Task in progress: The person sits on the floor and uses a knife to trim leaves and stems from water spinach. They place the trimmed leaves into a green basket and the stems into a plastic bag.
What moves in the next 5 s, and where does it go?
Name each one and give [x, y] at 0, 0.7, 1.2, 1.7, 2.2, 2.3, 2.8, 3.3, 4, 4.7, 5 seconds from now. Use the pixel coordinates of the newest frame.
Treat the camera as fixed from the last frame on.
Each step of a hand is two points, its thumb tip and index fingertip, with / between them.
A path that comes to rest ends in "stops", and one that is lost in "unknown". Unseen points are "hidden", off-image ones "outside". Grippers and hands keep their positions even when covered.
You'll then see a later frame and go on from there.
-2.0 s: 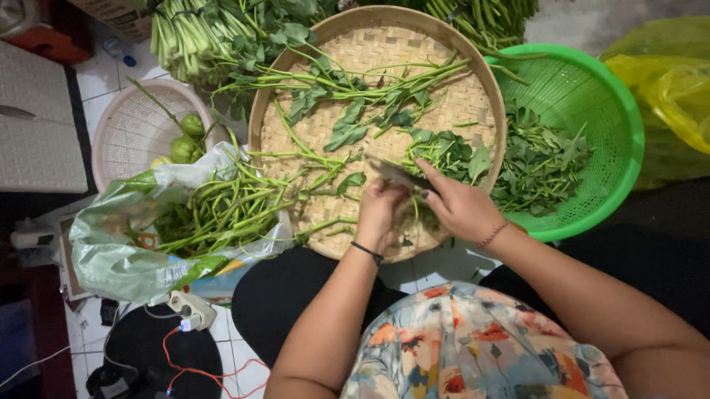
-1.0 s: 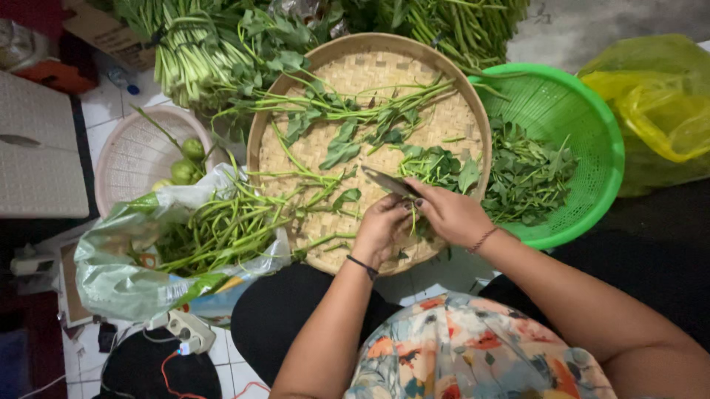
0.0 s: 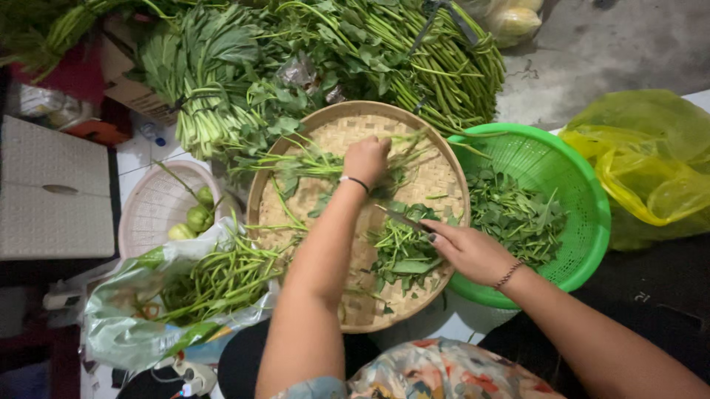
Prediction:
knife with wooden handle: [430, 232] [452, 218] [389, 218] [339, 227] [282, 238] [288, 231] [390, 159] [414, 230] [409, 264] [406, 288] [403, 259]
long water spinach stalk: [349, 164] [302, 151] [232, 178] [146, 279] [225, 231] [253, 221] [338, 161] [396, 265] [320, 240] [287, 249] [319, 235]
left hand: [383, 152]/[384, 151] [329, 142]/[334, 127] [221, 192]/[212, 176] [60, 318]/[46, 304] [183, 249]/[170, 239] [212, 238]/[209, 220] [290, 203]/[277, 185] [256, 229]/[265, 223] [315, 255]/[279, 231] [268, 230]/[271, 217] [317, 236]/[320, 221]
right hand: [437, 241]/[425, 223] [444, 210]/[434, 214] [366, 213]/[363, 196] [377, 188]/[379, 165] [267, 249]/[273, 238] [268, 234]/[272, 232] [396, 118]/[378, 156] [417, 215]/[397, 249] [327, 277]/[337, 263] [395, 268]/[400, 290] [410, 233]/[397, 263]

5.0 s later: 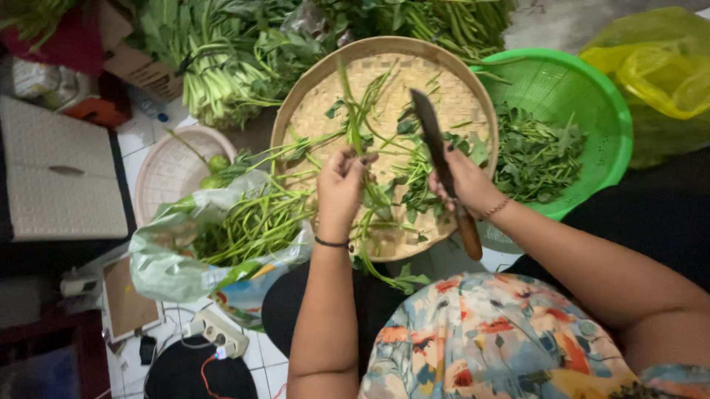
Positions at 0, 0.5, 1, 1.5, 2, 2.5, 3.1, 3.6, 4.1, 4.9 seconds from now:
knife with wooden handle: [444, 175] [449, 169] [448, 179] [442, 181] [453, 171] [458, 168] [441, 175] [441, 173] [447, 162] [446, 169]
long water spinach stalk: [359, 161] [382, 170] [361, 168] [409, 169] [407, 170] [412, 173] [387, 163] [399, 169] [411, 180] [352, 149]
left hand: [360, 160]/[360, 147] [383, 171]/[382, 157] [363, 165]/[362, 152] [411, 173]/[410, 160] [408, 172]/[409, 161] [413, 176]/[412, 163] [389, 167]/[391, 156] [402, 170]/[404, 159] [408, 185]/[412, 173] [341, 154]/[351, 142]
right hand: [451, 147]/[438, 181] [450, 143]/[437, 149] [447, 147]/[436, 169] [453, 146]/[430, 170] [464, 134]/[442, 152] [472, 127]/[448, 150] [441, 149]/[427, 152] [444, 148]/[430, 165] [453, 142]/[438, 158] [445, 142]/[433, 157]

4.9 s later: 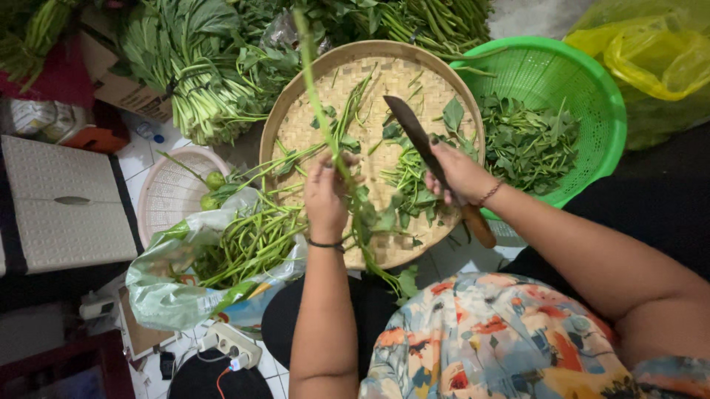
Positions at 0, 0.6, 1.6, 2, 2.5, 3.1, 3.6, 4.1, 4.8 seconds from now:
knife with wooden handle: [437, 170] [409, 197] [430, 159] [418, 166] [422, 159] [424, 169] [439, 160] [437, 172] [475, 180]
long water spinach stalk: [338, 161] [327, 164] [340, 163] [378, 158] [382, 155] [393, 162] [406, 167] [402, 177] [409, 178]
left hand: [328, 166]/[337, 153] [337, 168]/[347, 148] [345, 169]/[336, 159] [380, 171]/[375, 160] [383, 171]/[376, 159] [389, 171]/[385, 158] [401, 173]/[384, 163] [400, 178]/[388, 168] [400, 187]/[403, 176]
right hand: [434, 143]/[424, 159] [404, 162]/[399, 198] [429, 137]/[416, 137] [421, 143]/[407, 155] [424, 139]/[413, 148] [428, 147]/[412, 157] [429, 167]/[419, 144] [421, 180]/[415, 153] [437, 146]/[429, 138]

